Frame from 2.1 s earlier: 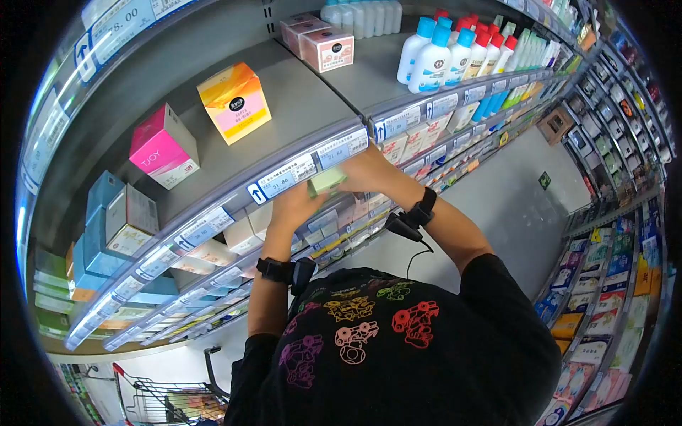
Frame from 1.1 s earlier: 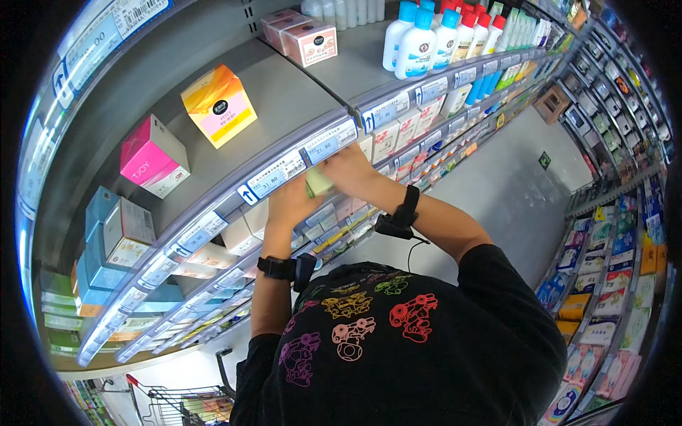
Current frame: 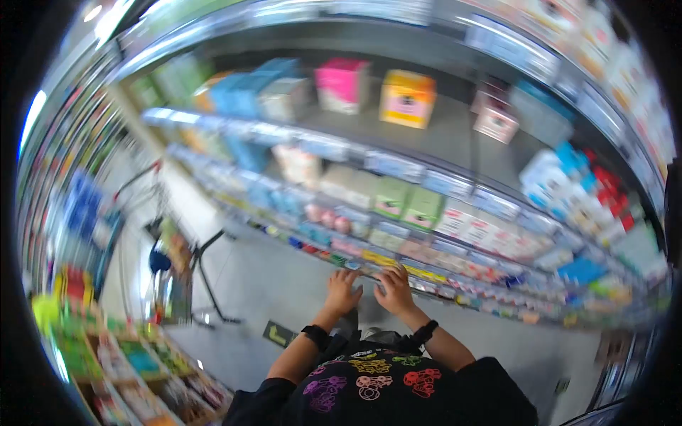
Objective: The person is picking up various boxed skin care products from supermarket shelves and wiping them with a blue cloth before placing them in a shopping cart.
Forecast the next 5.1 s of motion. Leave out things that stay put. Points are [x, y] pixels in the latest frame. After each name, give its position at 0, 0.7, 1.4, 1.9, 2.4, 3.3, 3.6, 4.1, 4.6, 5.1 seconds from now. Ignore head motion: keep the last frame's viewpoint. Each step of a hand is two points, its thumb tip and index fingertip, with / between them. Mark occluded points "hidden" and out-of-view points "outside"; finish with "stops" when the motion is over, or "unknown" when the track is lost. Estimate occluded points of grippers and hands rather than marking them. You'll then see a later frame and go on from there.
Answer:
tall white box: hidden hidden [161, 280] [161, 280] [155, 283] [124, 281] [113, 287] [109, 320] [133, 341] [144, 344]
blue cloth: [159, 261] [159, 261] [159, 261] [159, 261] [159, 261] [160, 261] [129, 265] [146, 316] [176, 353] [162, 335]
left hand: [361, 290]/[357, 273] [223, 340]/[225, 338] [151, 309]/[150, 307] [168, 293]/[172, 295] [154, 287]/[158, 292] [114, 291]/[113, 297] [102, 290]/[101, 293] [96, 321]/[97, 320] [131, 343]/[119, 340] [123, 351]/[125, 341]
right hand: [378, 285]/[377, 275] [271, 328]/[270, 319] [143, 279]/[143, 277] [164, 276]/[170, 274] [159, 280]/[163, 277] [148, 260]/[152, 262] [118, 252]/[119, 258] [120, 307]/[128, 319] [147, 341]/[151, 346] [144, 339]/[149, 338]

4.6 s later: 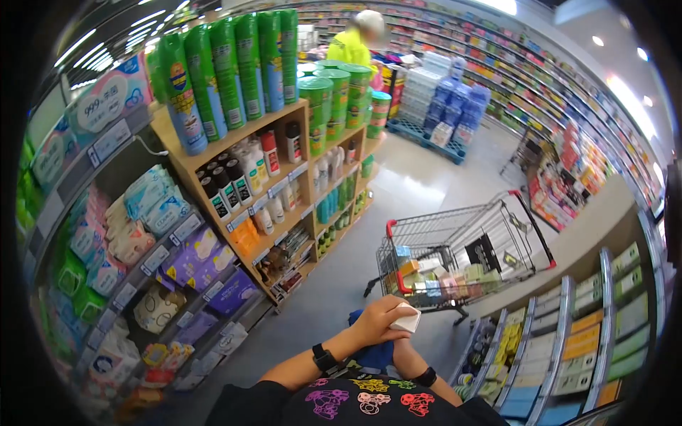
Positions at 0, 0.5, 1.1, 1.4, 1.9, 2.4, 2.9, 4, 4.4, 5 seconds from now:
tall white box: [405, 321] [399, 340] [413, 357] [429, 363] [420, 359] [435, 346] [441, 345] [493, 330] [497, 321] [495, 316]
blue cloth: [371, 346] [409, 363] [395, 373] [404, 375] [396, 367] [416, 366] [409, 362] [461, 346] [458, 313] [466, 267]
left hand: [409, 336]/[413, 312] [390, 303]/[404, 305] [399, 338]/[407, 336] [403, 349]/[412, 353] [417, 338]/[426, 341] [431, 372]/[419, 368] [440, 359]/[429, 358] [473, 343]/[478, 341] [471, 304]/[476, 297] [453, 256]/[458, 259]
right hand: [391, 312]/[379, 307] [410, 347]/[407, 344] [408, 375]/[424, 340] [428, 379]/[456, 342] [416, 364]/[438, 342] [453, 347]/[438, 334] [439, 350]/[442, 340] [518, 326]/[503, 316] [517, 310]/[503, 307] [515, 308]/[502, 302]

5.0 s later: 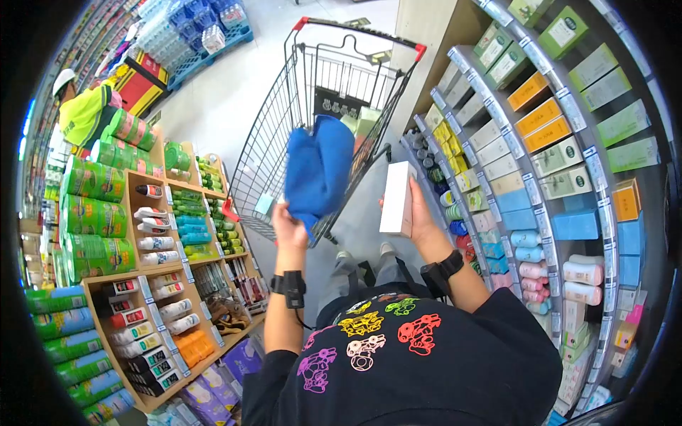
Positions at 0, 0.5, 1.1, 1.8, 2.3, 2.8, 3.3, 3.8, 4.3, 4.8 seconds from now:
tall white box: [399, 199] [347, 227] [419, 321] [486, 425] outside outside outside [480, 425] outside [465, 425]
blue cloth: [318, 173] [319, 213] stops
left hand: [285, 200]/[296, 189] [294, 240]/[284, 235] [437, 304]/[445, 288] [505, 423]/[522, 401] outside/[513, 422] outside outside/[514, 412] [493, 413]/[497, 410] [480, 414]/[485, 419] [475, 408]/[480, 409]
right hand: [413, 176]/[391, 182] [358, 207]/[340, 211] [432, 323]/[434, 302] outside/[487, 423] outside outside outside outside outside outside

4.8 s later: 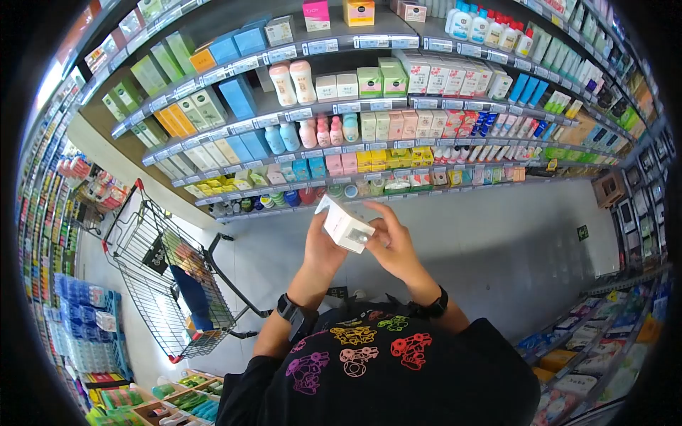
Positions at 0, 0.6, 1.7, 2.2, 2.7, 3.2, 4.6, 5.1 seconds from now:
tall white box: [345, 224] [325, 221] [226, 180] [221, 188] [209, 198] [199, 197] [277, 145] [254, 107]
left hand: [323, 211]/[341, 202] [312, 211]/[302, 202] [216, 183]/[205, 158] [208, 200]/[204, 170] [203, 192]/[199, 169] [195, 191]/[192, 170] [270, 152]/[262, 121] [249, 116]/[246, 94]
right hand: [364, 238]/[365, 209] [344, 248]/[339, 209] [235, 208]/[241, 174] [224, 213]/[230, 197] [211, 215]/[219, 207] [202, 218]/[205, 209] [273, 175]/[278, 160] [254, 113]/[264, 95]

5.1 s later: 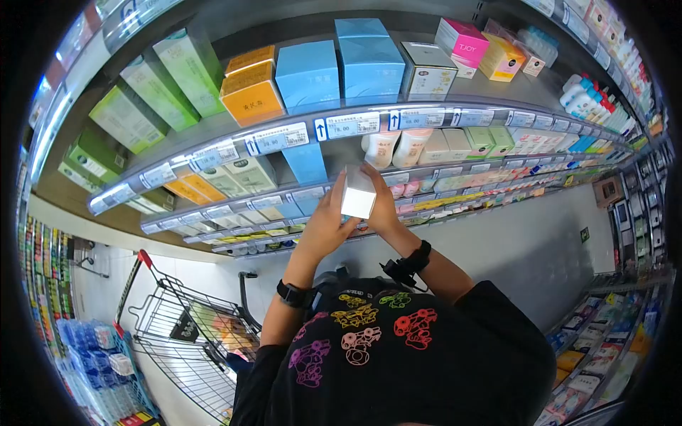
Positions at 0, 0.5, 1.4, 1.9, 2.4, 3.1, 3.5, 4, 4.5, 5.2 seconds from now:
tall white box: [358, 195] [343, 174] [353, 166] [344, 156] [334, 157] [333, 154] [337, 150] [341, 149] [341, 149] hidden
left hand: [359, 217]/[344, 173] [349, 192]/[344, 167] [348, 210]/[338, 162] [352, 203]/[343, 164] [348, 201]/[336, 170] [361, 186]/[347, 150] [362, 186]/[347, 150] [367, 204]/[357, 180] [343, 325]/[337, 318] [253, 411]/[250, 409]
right hand: [350, 198]/[365, 168] [345, 178]/[360, 144] [343, 172]/[358, 146] [334, 165]/[351, 136] [340, 154]/[341, 141] [332, 124]/[332, 112] [326, 117]/[327, 103] [360, 194]/[352, 173] [368, 324]/[354, 316] [244, 398]/[239, 396]

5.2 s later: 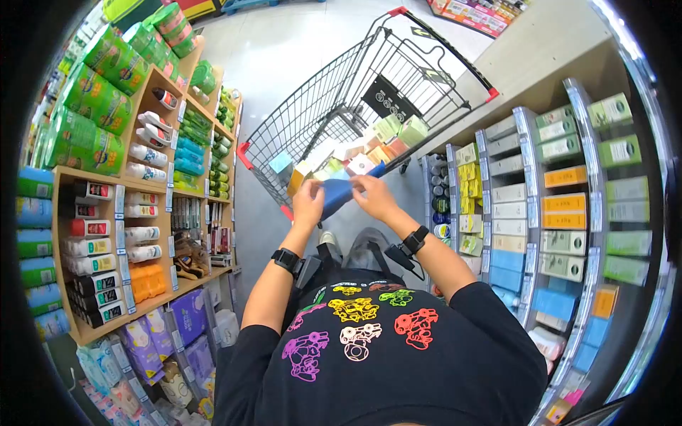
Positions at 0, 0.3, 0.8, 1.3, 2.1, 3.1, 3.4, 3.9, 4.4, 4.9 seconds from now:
blue cloth: [338, 193] [338, 193] [338, 193] [338, 193] [320, 204] [276, 174] [256, 186] [258, 179] [276, 188] [297, 215]
small pink and white box: [361, 165] [356, 161] [353, 168] [343, 144] [239, 180] [216, 221] [220, 233] [231, 239] [234, 228] [243, 226]
left hand: [321, 189]/[321, 184] [342, 174]/[338, 171] [345, 177]/[339, 179] [353, 145]/[340, 152] [232, 190]/[237, 171] [245, 221]/[196, 201] [242, 224]/[204, 206] [255, 225]/[218, 207] [261, 224]/[223, 202] [267, 226]/[231, 204]
right hand: [354, 190]/[353, 181] [359, 164]/[359, 149] [354, 179]/[357, 156] [352, 157]/[348, 132] [327, 182]/[323, 181] [256, 192]/[247, 183] [241, 210]/[232, 201] [260, 230]/[246, 226] [269, 223]/[255, 212] [270, 196]/[256, 182]

